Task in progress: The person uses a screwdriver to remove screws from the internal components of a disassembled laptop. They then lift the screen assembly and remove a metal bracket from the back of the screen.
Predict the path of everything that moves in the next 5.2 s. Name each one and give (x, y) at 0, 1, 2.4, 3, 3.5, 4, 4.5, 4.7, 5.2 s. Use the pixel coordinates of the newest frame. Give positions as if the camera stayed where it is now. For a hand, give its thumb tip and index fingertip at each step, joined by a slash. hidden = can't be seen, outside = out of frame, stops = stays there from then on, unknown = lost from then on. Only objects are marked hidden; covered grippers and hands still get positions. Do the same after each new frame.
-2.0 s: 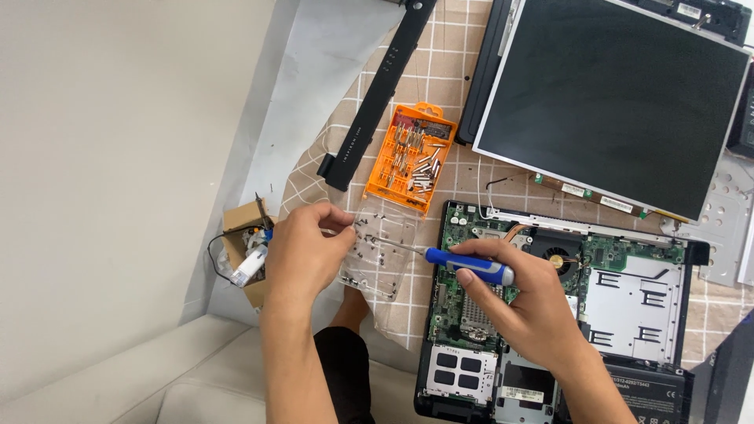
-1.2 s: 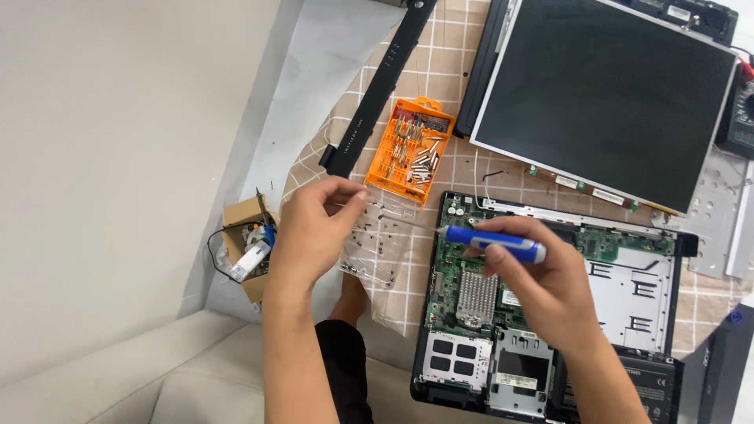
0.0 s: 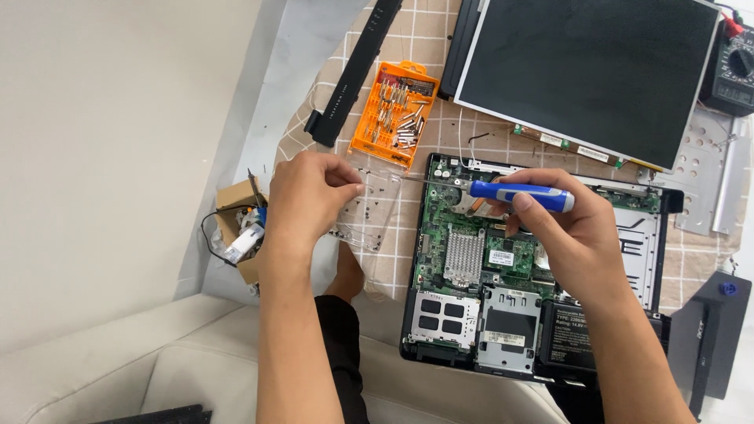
blue and gray screwdriver: (488, 191) (505, 186) (483, 209) (460, 211) (458, 212) (499, 201) (538, 164) (510, 168) (418, 196)
left hand: (361, 189)/(363, 187) (395, 164)/(397, 157) (477, 236)/(481, 199) (446, 232)/(457, 213) (438, 233)/(452, 213) (451, 232)/(449, 170) (413, 175)/(404, 159) (382, 168)/(371, 165) (331, 125)/(336, 142)
right hand: (514, 200)/(503, 182) (549, 195)/(528, 180) (460, 215)/(484, 201) (440, 221)/(460, 206) (440, 222)/(459, 203) (491, 192)/(514, 178) (582, 133)/(599, 144) (536, 155)/(555, 150) (423, 210)/(426, 183)

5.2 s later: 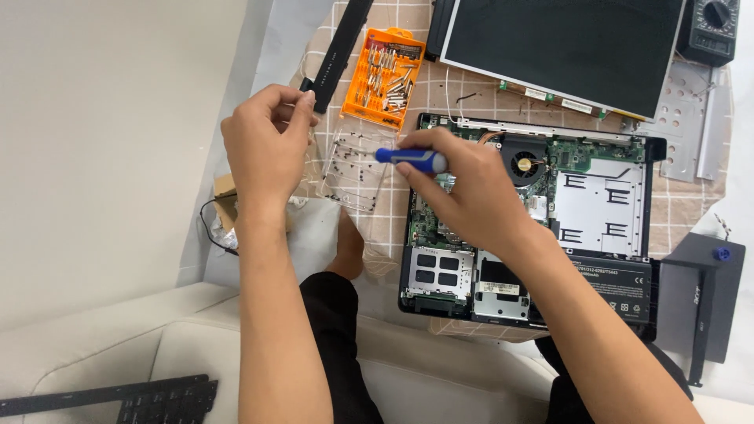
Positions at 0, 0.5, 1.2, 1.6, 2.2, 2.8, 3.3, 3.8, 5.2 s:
blue and gray screwdriver: (395, 157) (386, 159) (407, 145) (455, 122) (487, 112) (519, 109) (491, 159) (428, 182) (541, 136)
left hand: (308, 95)/(315, 112) (306, 92)/(312, 100) (348, 143)/(351, 134) (346, 115)/(346, 111) (363, 108)/(368, 95) (387, 128)/(394, 111) (423, 171)/(421, 124) (409, 205)/(427, 195) (423, 179)/(427, 172)
right hand: (400, 170)/(402, 145) (396, 172)/(391, 146) (419, 157)/(423, 137) (484, 130)/(480, 115) (529, 119)/(519, 103) (563, 111)/(553, 93) (491, 146)/(510, 141) (411, 190)/(425, 176) (570, 103)/(583, 108)

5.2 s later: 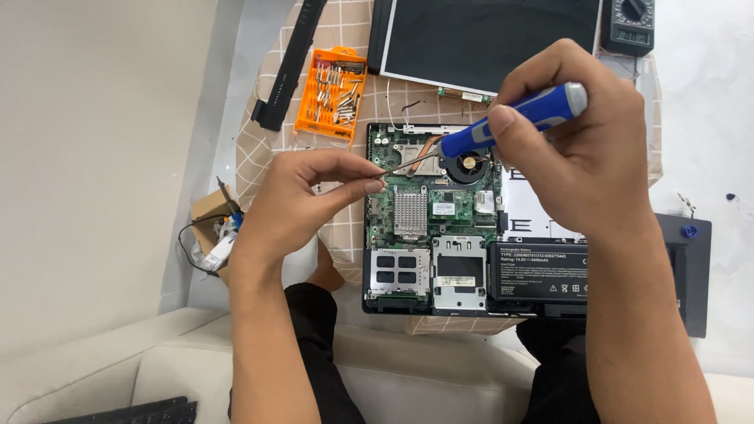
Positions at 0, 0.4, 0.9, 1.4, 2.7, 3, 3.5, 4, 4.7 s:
blue and gray screwdriver: (474, 138) (527, 127) (477, 163) (377, 206) (464, 156) (487, 151) (494, 151) (491, 149) (526, 140)
left hand: (379, 186)/(383, 179) (333, 155)/(335, 146) (304, 191)/(304, 190) (315, 195)/(311, 199) (361, 159)/(368, 145) (384, 152)/(389, 138) (388, 148)/(392, 137) (385, 146)/(389, 135) (426, 162)/(428, 148)
right hand: (492, 106)/(507, 109) (570, 98)/(573, 96) (508, 158)/(501, 143) (391, 221)/(385, 200) (503, 157)/(489, 145) (532, 151)/(515, 143) (540, 154)/(520, 144) (533, 153)/(515, 142) (571, 121)/(549, 133)

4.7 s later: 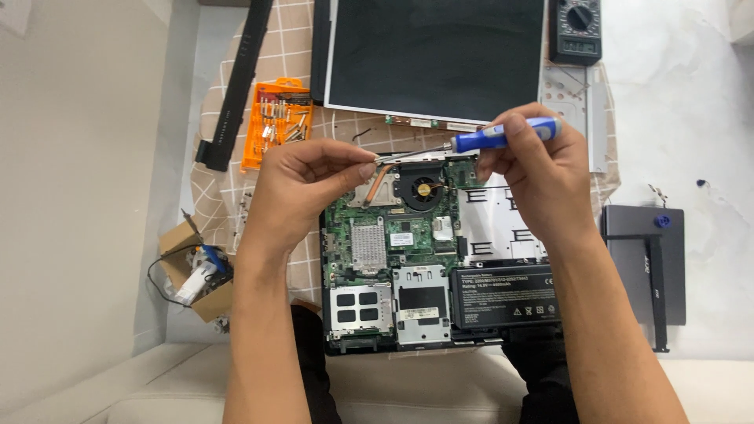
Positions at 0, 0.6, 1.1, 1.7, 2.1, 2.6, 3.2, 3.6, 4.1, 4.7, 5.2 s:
blue and gray screwdriver: (471, 141) (529, 137) (497, 143) (382, 154) (370, 146) (442, 133) (434, 196) (424, 202) (422, 200) (443, 189) (492, 172)
left hand: (373, 172)/(374, 157) (423, 175)/(421, 159) (414, 185)/(413, 153) (375, 176)/(370, 144) (368, 162)/(362, 139) (441, 167)/(437, 141) (435, 226)/(436, 202) (422, 227)/(425, 205) (419, 225)/(423, 206) (440, 217)/(441, 193) (484, 201)/(485, 174)
right hand: (511, 120)/(494, 133) (570, 111)/(557, 122) (535, 116)/(523, 125) (366, 160)/(382, 144) (347, 157)/(365, 141) (420, 148)/(434, 127) (422, 213)/(435, 189) (410, 219)/(417, 194) (411, 215)/(419, 195) (427, 204)/(439, 183) (474, 182)/(491, 166)

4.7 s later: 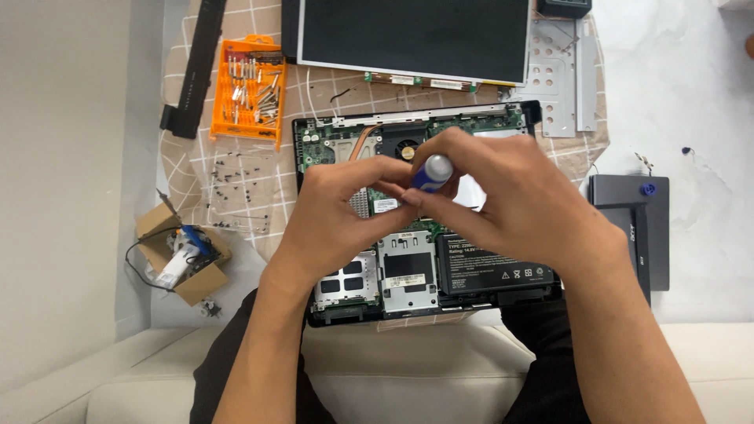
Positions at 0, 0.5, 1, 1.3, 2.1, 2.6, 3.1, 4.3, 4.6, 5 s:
blue and gray screwdriver: (426, 179) (480, 160) (508, 118) (525, 107) (441, 137) (351, 122) (371, 173) (303, 208) stops
left hand: (424, 209)/(425, 183) (471, 191)/(472, 161) (491, 140)/(500, 112) (500, 135)/(514, 101) (430, 172)/(438, 131) (353, 158)/(360, 121) (365, 208)/(377, 180) (304, 229)/(310, 207) (305, 232)/(312, 210) (303, 232)/(308, 204)
right hand: (410, 196)/(423, 173) (460, 171)/(479, 152) (509, 136)/(525, 92) (510, 121)/(521, 99) (430, 151)/(440, 128) (338, 141)/(353, 119) (364, 190)/(370, 170) (299, 223)/(299, 199) (300, 228)/(297, 201) (296, 223)/(298, 196)

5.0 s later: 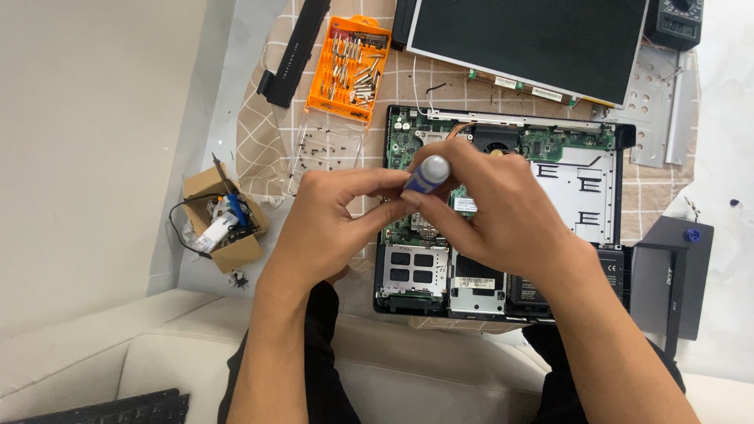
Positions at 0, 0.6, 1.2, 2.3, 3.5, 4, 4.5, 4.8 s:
blue and gray screwdriver: (421, 181) (507, 153) (522, 164) (431, 212) (404, 215) (420, 207) stops
left hand: (413, 206)/(420, 179) (393, 186)/(396, 165) (359, 180)/(343, 197) (324, 219)/(329, 218) (316, 193)/(318, 189) (315, 190)/(321, 193) (316, 190)/(326, 199) (318, 195)/(326, 200)
right hand: (411, 195)/(417, 169) (568, 148)/(561, 126) (579, 162)/(570, 147) (463, 227)/(465, 206) (434, 245)/(432, 213) (451, 234)/(452, 208) (457, 229)/(459, 205) (449, 230)/(451, 204)

